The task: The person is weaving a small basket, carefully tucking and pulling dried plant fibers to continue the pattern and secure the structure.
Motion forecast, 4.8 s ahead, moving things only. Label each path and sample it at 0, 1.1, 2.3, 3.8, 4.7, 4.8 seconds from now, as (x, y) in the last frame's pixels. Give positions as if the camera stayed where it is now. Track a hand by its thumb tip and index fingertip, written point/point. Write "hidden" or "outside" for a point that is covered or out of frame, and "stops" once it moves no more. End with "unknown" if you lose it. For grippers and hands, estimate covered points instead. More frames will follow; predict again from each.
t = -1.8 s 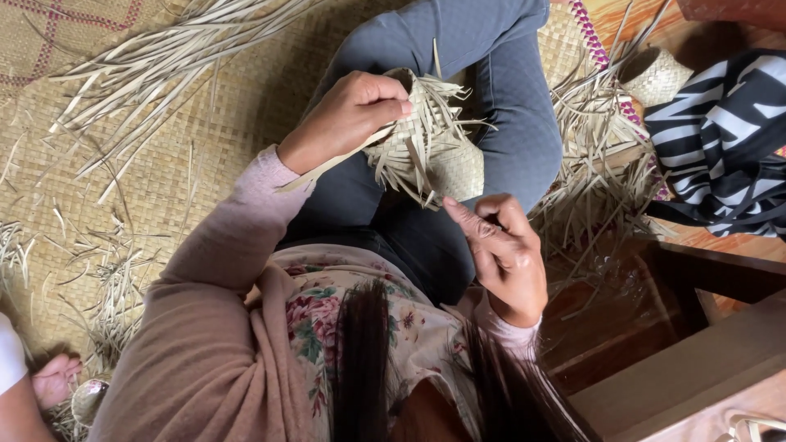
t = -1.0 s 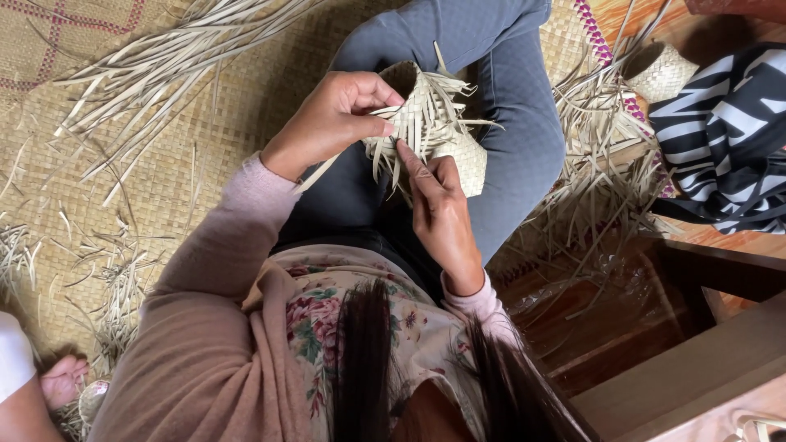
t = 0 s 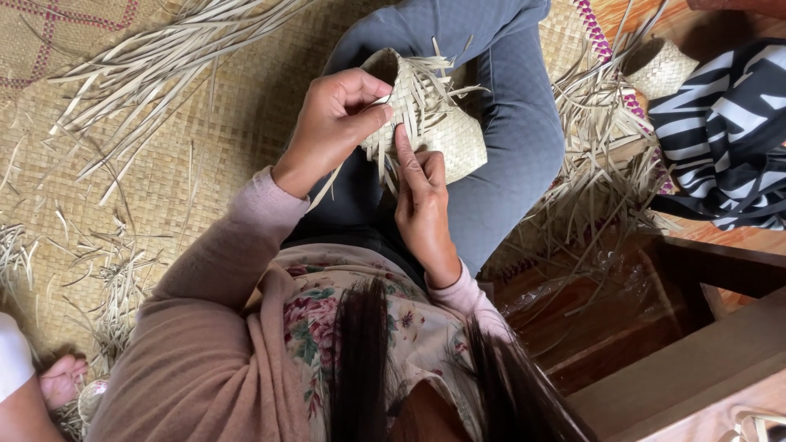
left hand: (387, 114)/(393, 99) (382, 124)/(394, 120) (377, 104)/(354, 128) (361, 135)/(375, 130) (376, 126)/(381, 125) (377, 126)/(382, 124)
right hand: (399, 172)/(396, 131) (404, 167)/(401, 132) (387, 170)/(388, 150) (394, 168)/(393, 147) stops

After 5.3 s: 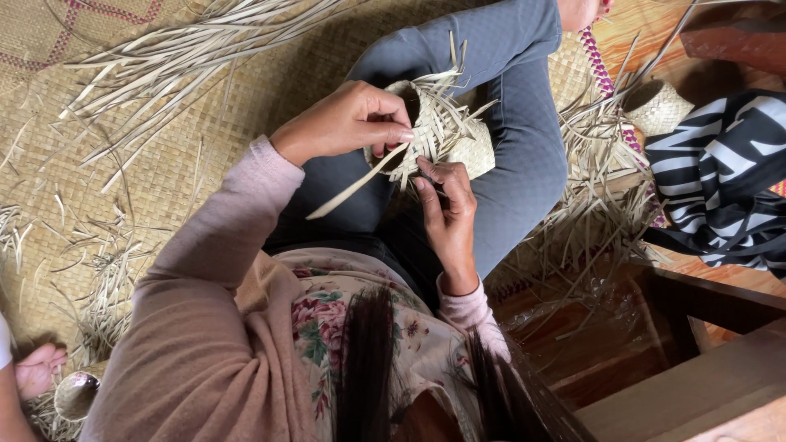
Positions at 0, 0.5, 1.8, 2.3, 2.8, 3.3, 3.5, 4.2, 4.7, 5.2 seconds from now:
small partly woven basket: (437, 133) (438, 132) (443, 132) (452, 129) (436, 126) (424, 120) (412, 98) (418, 113) (417, 108) (420, 113)
left hand: (407, 138)/(402, 145) (406, 137)/(410, 137) (409, 137)/(396, 145) (414, 137)/(401, 137) (386, 130)/(373, 129) (367, 109)/(342, 107) (342, 72)/(325, 84) (372, 85)/(358, 94) (374, 109)/(373, 95) (377, 119)/(381, 104)
right hand: (413, 183)/(416, 164) (416, 181)/(418, 165) (428, 184)/(425, 160) (429, 188)/(427, 161) (405, 185)/(388, 144) (396, 187)/(387, 153) (408, 195)/(391, 163) (403, 182)/(388, 149) (408, 174)/(390, 137) (408, 175)/(387, 144)

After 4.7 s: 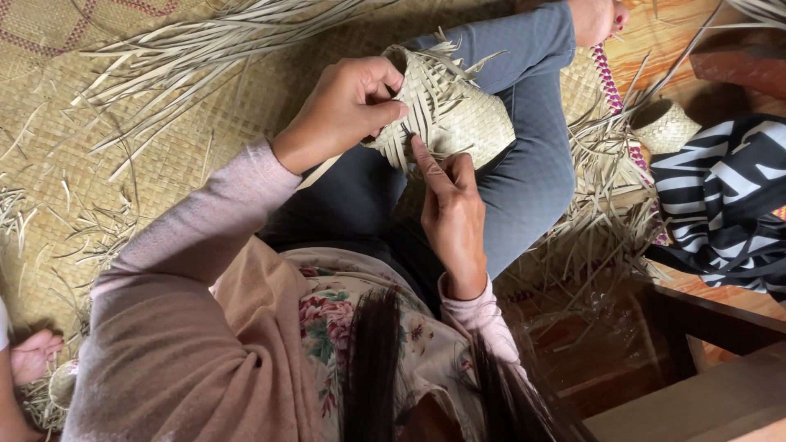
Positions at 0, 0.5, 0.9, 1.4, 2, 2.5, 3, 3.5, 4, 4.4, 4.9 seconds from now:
left hand: (399, 111)/(400, 97) (401, 121)/(407, 107) (399, 110)/(401, 105) (386, 117)/(403, 112) (384, 102)/(406, 83) (392, 148)/(389, 153) (389, 124)/(393, 126) (400, 116)/(399, 119) (416, 103)/(405, 117) (398, 122)/(388, 120) (400, 121)/(403, 96)
right hand: (428, 177)/(414, 140) (427, 179)/(410, 147) (410, 165)/(407, 136) (414, 167)/(407, 135) (414, 160)/(416, 137) (421, 157)/(422, 136) (416, 163)/(418, 141) (416, 162)/(417, 140) (420, 161)/(421, 138) (414, 166)/(411, 141) (421, 168)/(415, 140)

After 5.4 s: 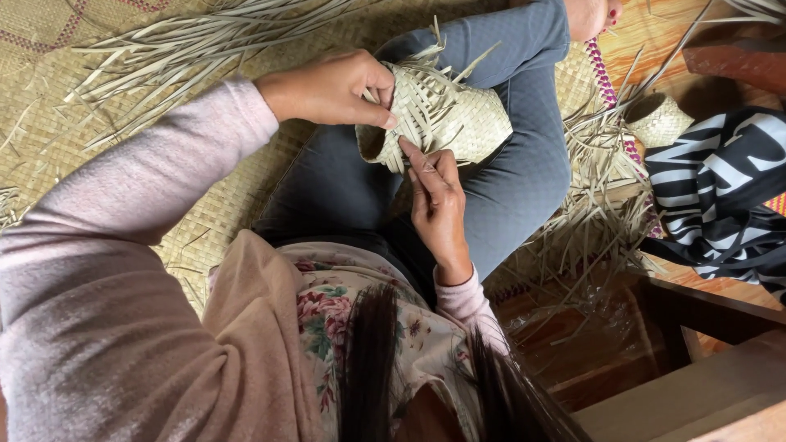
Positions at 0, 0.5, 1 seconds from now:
small partly woven basket: (437, 118) (441, 118) (420, 45)
left hand: (388, 123)/(379, 117) (387, 138)/(363, 140) (363, 64)/(355, 75)
right hand: (411, 173)/(401, 142) (410, 184)/(393, 146) (443, 180)/(436, 150)

